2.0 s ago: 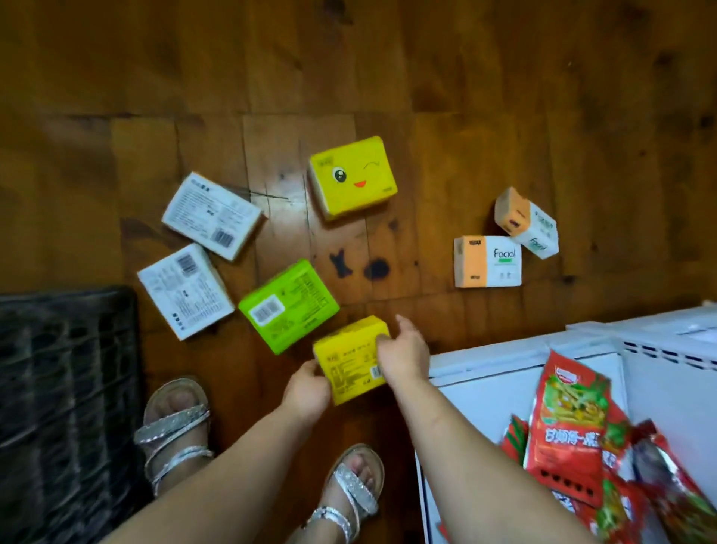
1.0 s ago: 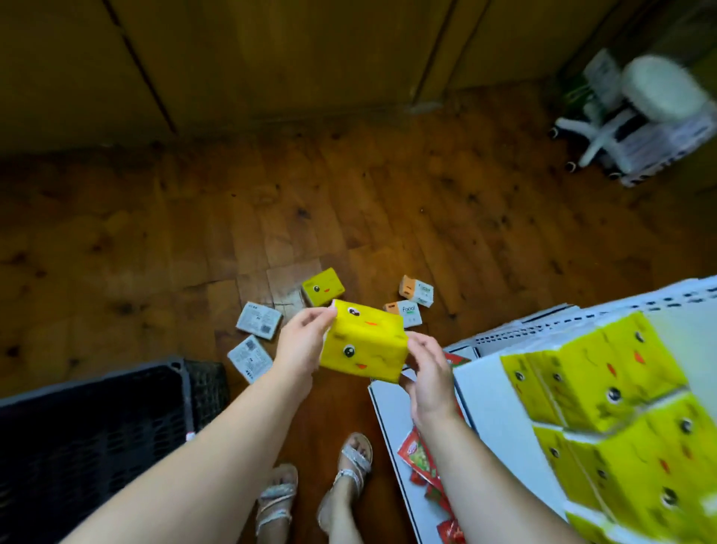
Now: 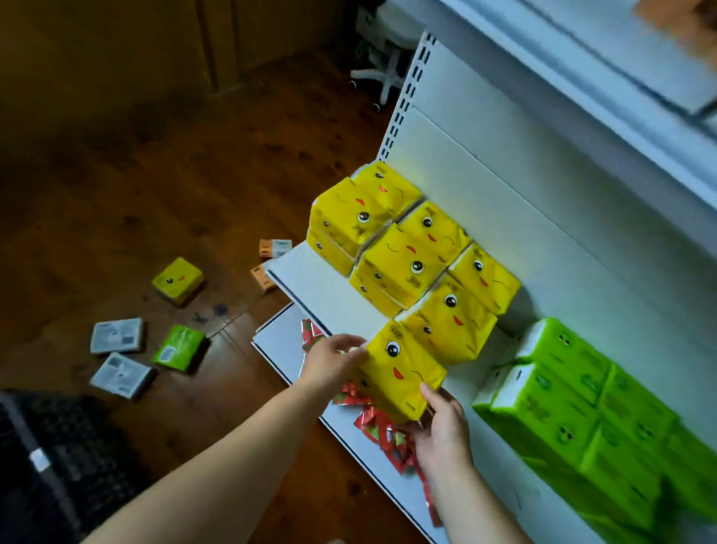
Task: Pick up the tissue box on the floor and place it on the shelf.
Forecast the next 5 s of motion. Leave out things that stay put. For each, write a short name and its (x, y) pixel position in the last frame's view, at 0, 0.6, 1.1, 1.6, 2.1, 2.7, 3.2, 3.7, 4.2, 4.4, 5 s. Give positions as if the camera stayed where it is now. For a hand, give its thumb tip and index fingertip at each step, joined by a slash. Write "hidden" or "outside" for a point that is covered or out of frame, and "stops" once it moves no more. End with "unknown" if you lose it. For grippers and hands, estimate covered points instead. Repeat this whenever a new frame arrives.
yellow winking-face tissue pack: (398, 368) (412, 365) stops
green tissue pack: (180, 348) (180, 348) (180, 348) (180, 348) (179, 345) (170, 321) (85, 244) (143, 224) (587, 476) outside outside
left hand: (364, 349)/(369, 343) (385, 357)/(367, 339) (221, 327)/(213, 324) (88, 341)/(83, 340) (158, 353)/(151, 362) (142, 325)/(143, 331) outside/(18, 241) (24, 232)/(16, 198) (493, 453)/(486, 385) outside outside
right hand: (417, 386)/(416, 378) (414, 387)/(433, 381) (277, 371)/(274, 372) (156, 319)/(151, 318) (185, 324)/(193, 321) (172, 295)/(178, 302) (113, 226)/(105, 224) (201, 210)/(231, 198) (662, 520)/(652, 473) outside outside

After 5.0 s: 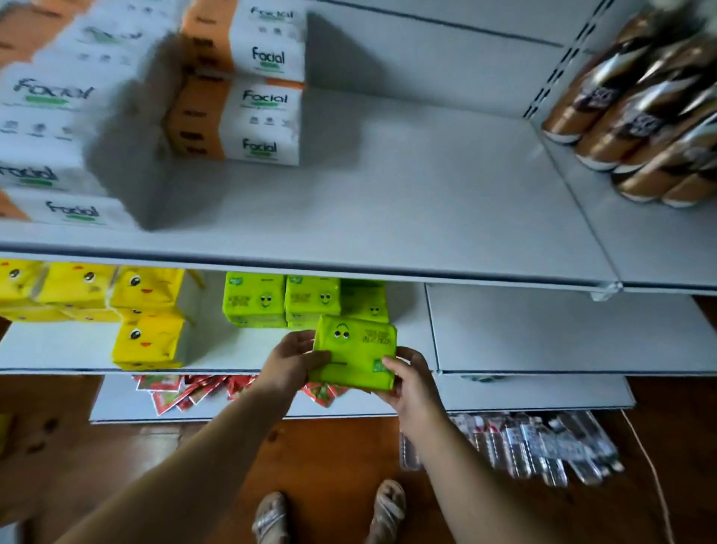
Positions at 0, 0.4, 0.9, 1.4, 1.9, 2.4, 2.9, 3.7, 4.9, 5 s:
green tissue pack: (354, 352) (395, 337) (375, 297) (369, 295) stops
left hand: (328, 361)/(322, 347) (373, 356)/(371, 342) (364, 320)/(359, 310) (362, 316)/(349, 304) (142, 384)/(131, 370) outside outside outside outside outside
right hand: (377, 362)/(384, 354) (418, 348)/(423, 337) (391, 308)/(393, 302) (391, 302)/(392, 302) (215, 335)/(211, 339) outside outside outside outside outside

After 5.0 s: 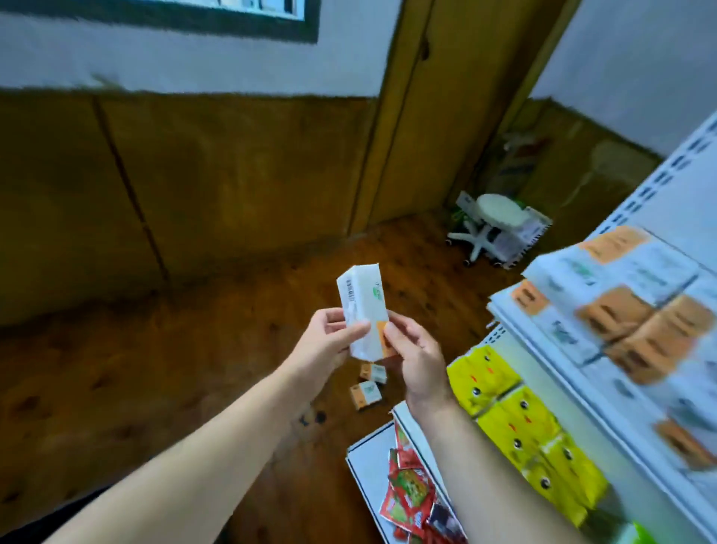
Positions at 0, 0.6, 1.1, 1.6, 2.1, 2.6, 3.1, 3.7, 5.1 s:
white and orange Facial tissue pack: (364, 312) outside hidden outside outside hidden hidden hidden hidden
yellow winking-face tissue pack: (301, 384) (301, 384) (301, 384) (301, 384) (301, 384) (301, 384) (301, 384) (301, 384) (287, 355)
left hand: (371, 323)/(356, 315) outside outside outside outside outside (292, 377)/(287, 357) (285, 318)/(283, 313) (276, 360)/(271, 353)
right hand: (386, 324)/(378, 314) outside unknown

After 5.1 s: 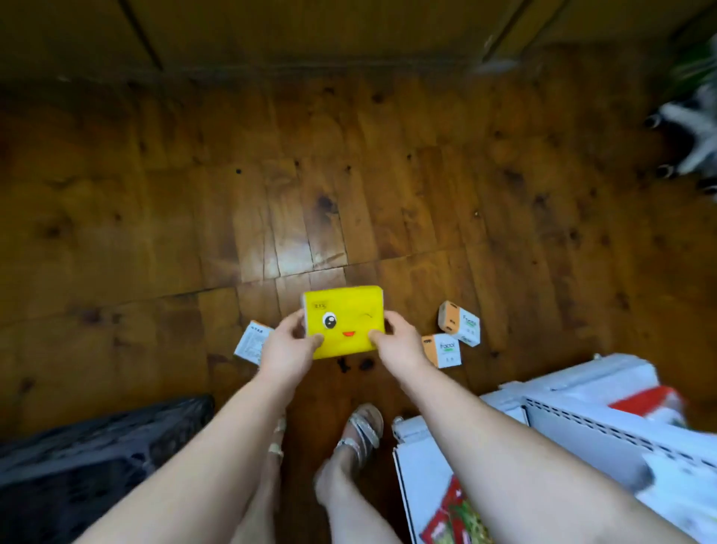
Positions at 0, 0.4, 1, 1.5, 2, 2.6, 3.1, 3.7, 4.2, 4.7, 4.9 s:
yellow winking-face tissue pack: (344, 321) (371, 496) outside outside outside stops
white and orange Facial tissue pack: (253, 342) (253, 342) (253, 342) (253, 342) (253, 342) (253, 342) (253, 342) (267, 346) (282, 321) (339, 397) hidden
left hand: (321, 336)/(313, 310) (303, 532)/(303, 441) outside outside outside outside (211, 431)/(210, 408) (241, 339)/(235, 331) (240, 308)/(240, 313) (198, 438)/(125, 367) unknown
right hand: (372, 334)/(371, 316) (405, 522)/(405, 483) outside outside outside outside (338, 423)/(339, 398) (281, 353)/(287, 352) (305, 302)/(303, 313) (431, 484)/(451, 416) unknown

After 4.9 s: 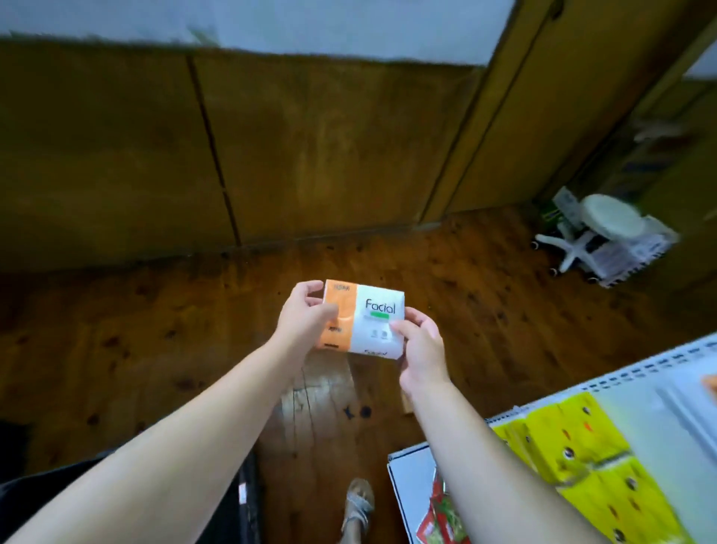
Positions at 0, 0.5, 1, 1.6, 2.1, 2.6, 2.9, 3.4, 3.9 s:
white and orange Facial tissue pack: (362, 320) (625, 456) hidden hidden hidden hidden hidden hidden hidden
left hand: (338, 306)/(326, 282) (601, 441)/(602, 381) unknown
right hand: (389, 321)/(399, 310) (695, 514)/outside unknown

